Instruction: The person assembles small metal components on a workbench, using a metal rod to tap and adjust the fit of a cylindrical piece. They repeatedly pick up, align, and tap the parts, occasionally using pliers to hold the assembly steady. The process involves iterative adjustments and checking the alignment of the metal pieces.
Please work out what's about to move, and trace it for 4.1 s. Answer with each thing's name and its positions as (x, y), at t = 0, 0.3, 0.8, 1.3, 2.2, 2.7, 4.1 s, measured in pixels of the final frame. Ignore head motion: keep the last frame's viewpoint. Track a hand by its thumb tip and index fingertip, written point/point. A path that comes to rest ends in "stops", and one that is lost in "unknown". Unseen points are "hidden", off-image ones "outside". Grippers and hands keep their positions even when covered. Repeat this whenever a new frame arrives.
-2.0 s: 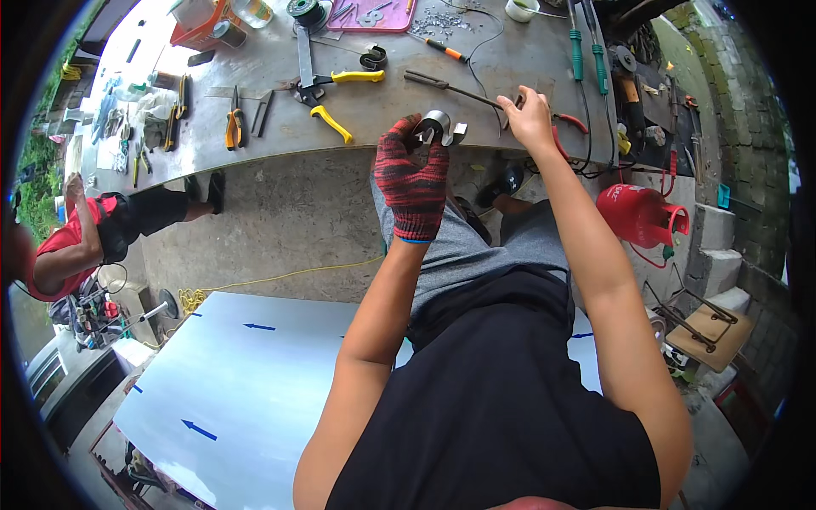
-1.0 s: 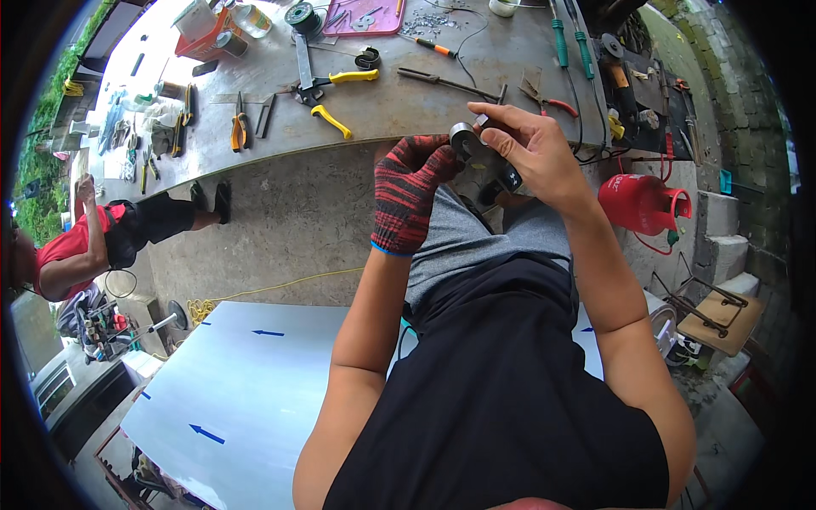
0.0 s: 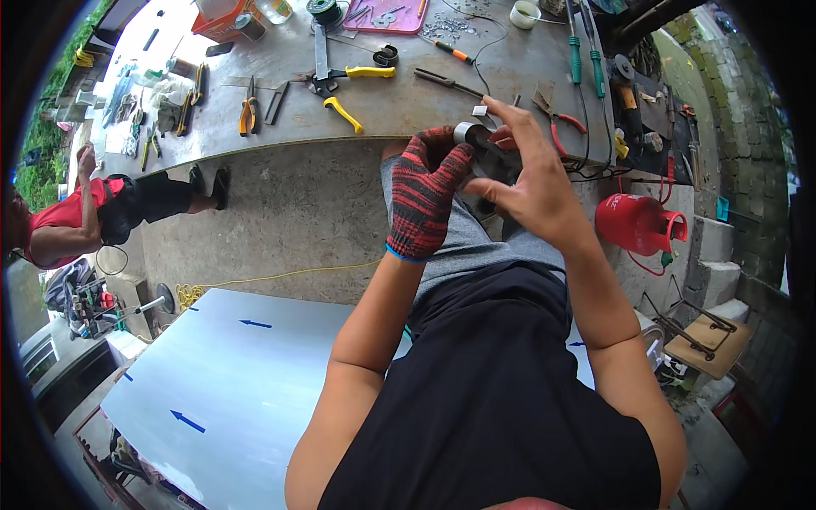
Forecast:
curved metal strip assembly: (476, 134) (485, 140) (492, 143) (470, 141) (473, 152) (474, 153) (496, 141)
left hand: (464, 148)/(458, 133) (468, 155)/(471, 130) (475, 164)/(473, 135) (472, 161)/(457, 139) (473, 172)/(458, 149) (466, 170)/(462, 151) (498, 164)/(478, 133)
right hand: (471, 177)/(487, 105) (479, 176)/(490, 105) (487, 176)/(495, 103) (496, 178)/(498, 125) (502, 188)/(501, 159) (498, 192)/(500, 160) (513, 175)/(521, 166)

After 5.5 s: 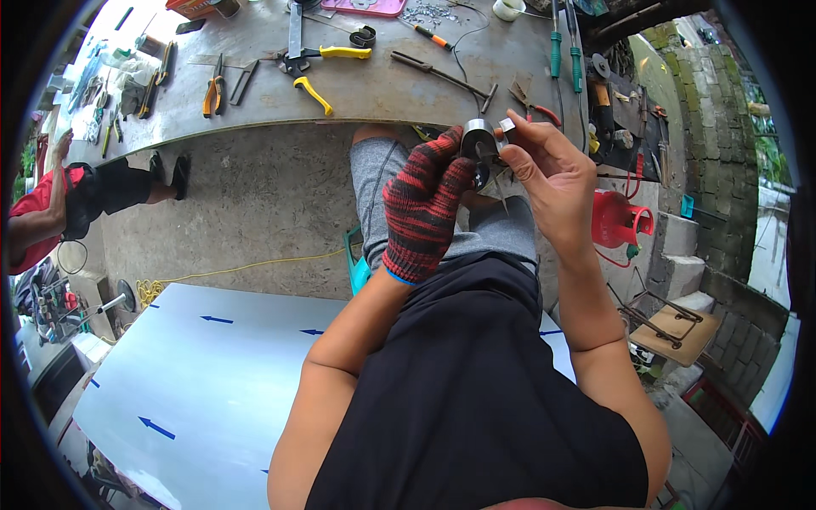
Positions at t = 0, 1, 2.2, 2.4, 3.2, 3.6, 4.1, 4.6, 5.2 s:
curved metal strip assembly: (482, 140) (495, 137) (434, 102) (432, 99) (432, 108) stops
left hand: (464, 166)/(456, 138) (500, 168)/(474, 127) (424, 97)/(422, 97) (421, 94)/(416, 94) (420, 103)/(414, 105) (421, 109)/(416, 109) stops
right hand: (504, 150)/(506, 117) (515, 141)/(517, 118) (445, 100)/(451, 93) (440, 100)/(447, 89) (441, 105)/(447, 94) (439, 103)/(449, 101) stops

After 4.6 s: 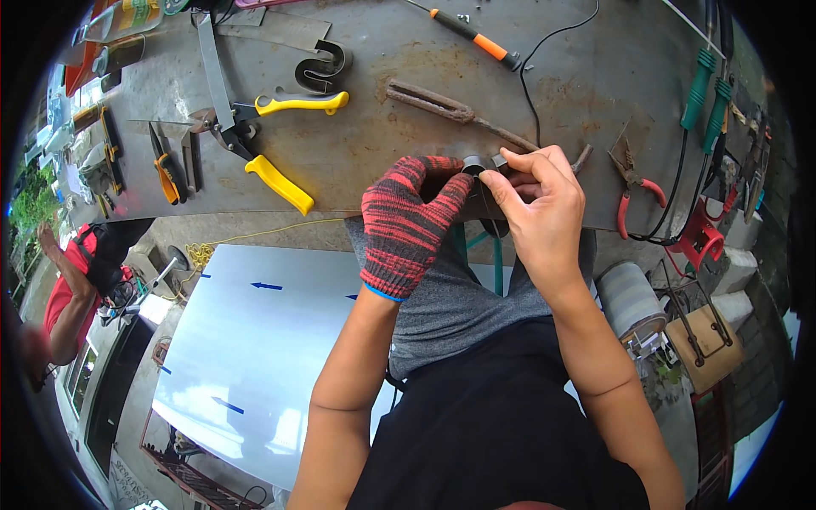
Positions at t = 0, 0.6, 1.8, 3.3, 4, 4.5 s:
curved metal strip assembly: (478, 171) (479, 171) (480, 139) (479, 143) (476, 141) (477, 128)
left hand: (457, 180)/(450, 166) (459, 176)/(452, 168) (467, 127)/(442, 118) (462, 124)/(450, 119) (457, 134)/(441, 133) (461, 119)/(442, 113)
right hand: (487, 175)/(504, 158) (488, 175)/(505, 159) (599, 224)/(599, 206) (509, 148)/(502, 132) (553, 124)/(557, 109) (615, 158)/(618, 142)

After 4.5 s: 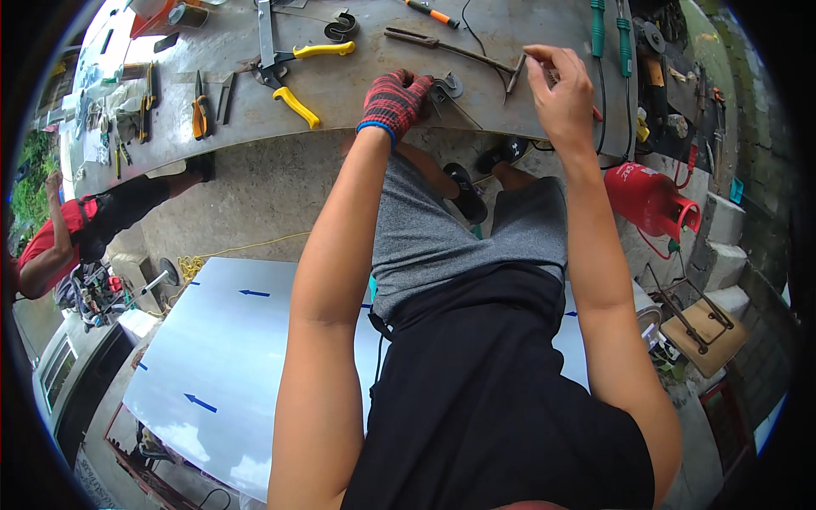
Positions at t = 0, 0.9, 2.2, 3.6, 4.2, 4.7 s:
right hand: (532, 64)/(529, 53) (526, 72)/(521, 62) outside (452, 85)/(453, 75) (453, 82)/(452, 71) (482, 92)/(477, 83)

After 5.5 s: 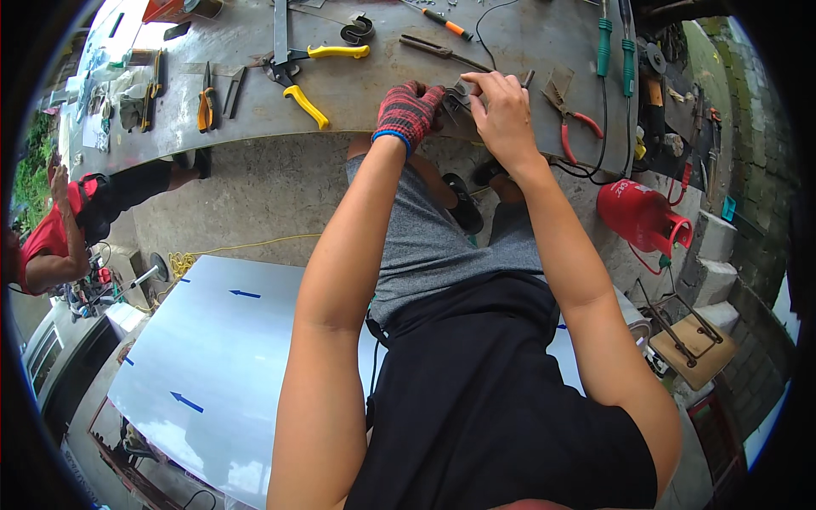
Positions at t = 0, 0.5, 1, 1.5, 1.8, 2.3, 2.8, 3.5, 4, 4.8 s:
thin flux applicator stick: outside outside outside outside outside outside (545, 28) (482, 105) (484, 102) (483, 95)
right hand: (473, 97)/(464, 80) (459, 94)/(454, 73) (489, 73)/(493, 57) (584, 22)/(600, 18) (573, 4)/outside (590, 2)/outside (590, 59)/(588, 49) (511, 118)/(509, 110) (511, 110)/(509, 103) (506, 99)/(503, 92)

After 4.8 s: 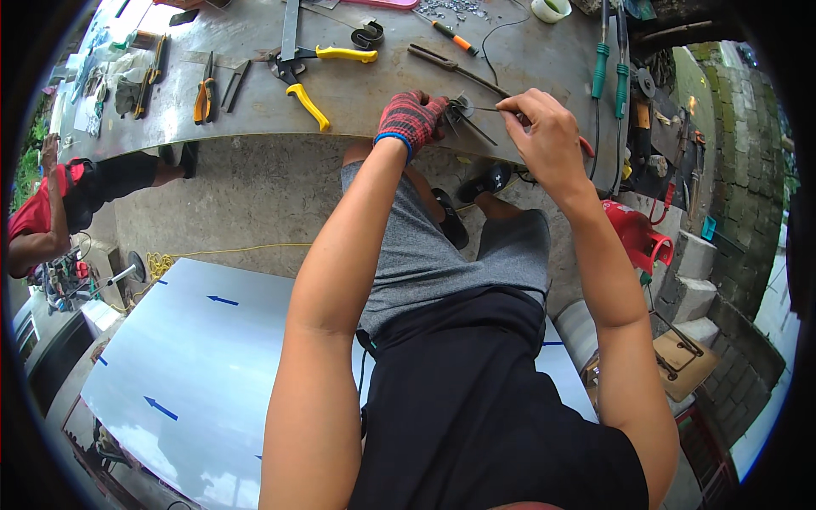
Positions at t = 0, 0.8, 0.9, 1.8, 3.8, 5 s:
curved metal strip assembly: (459, 110) (457, 111) (457, 111) (440, 114) (438, 119) (466, 107)
thin flux applicator stick: (487, 110) (484, 115) (484, 115) (586, 9) (573, 21) (573, 21)
long dark-handled soldering tool: hidden hidden hidden hidden (717, 124) (506, 139)
left hand: (443, 100)/(435, 110) (445, 101)/(433, 107) (444, 101)/(432, 107) (430, 117)/(419, 110) (423, 113)/(413, 124) (453, 93)/(445, 98)
right hand: (509, 114)/(506, 108) (505, 124)/(505, 119) (505, 124)/(505, 118) (597, 17)/(595, 14) (703, 146)/(713, 145) (540, 182)/(530, 142)

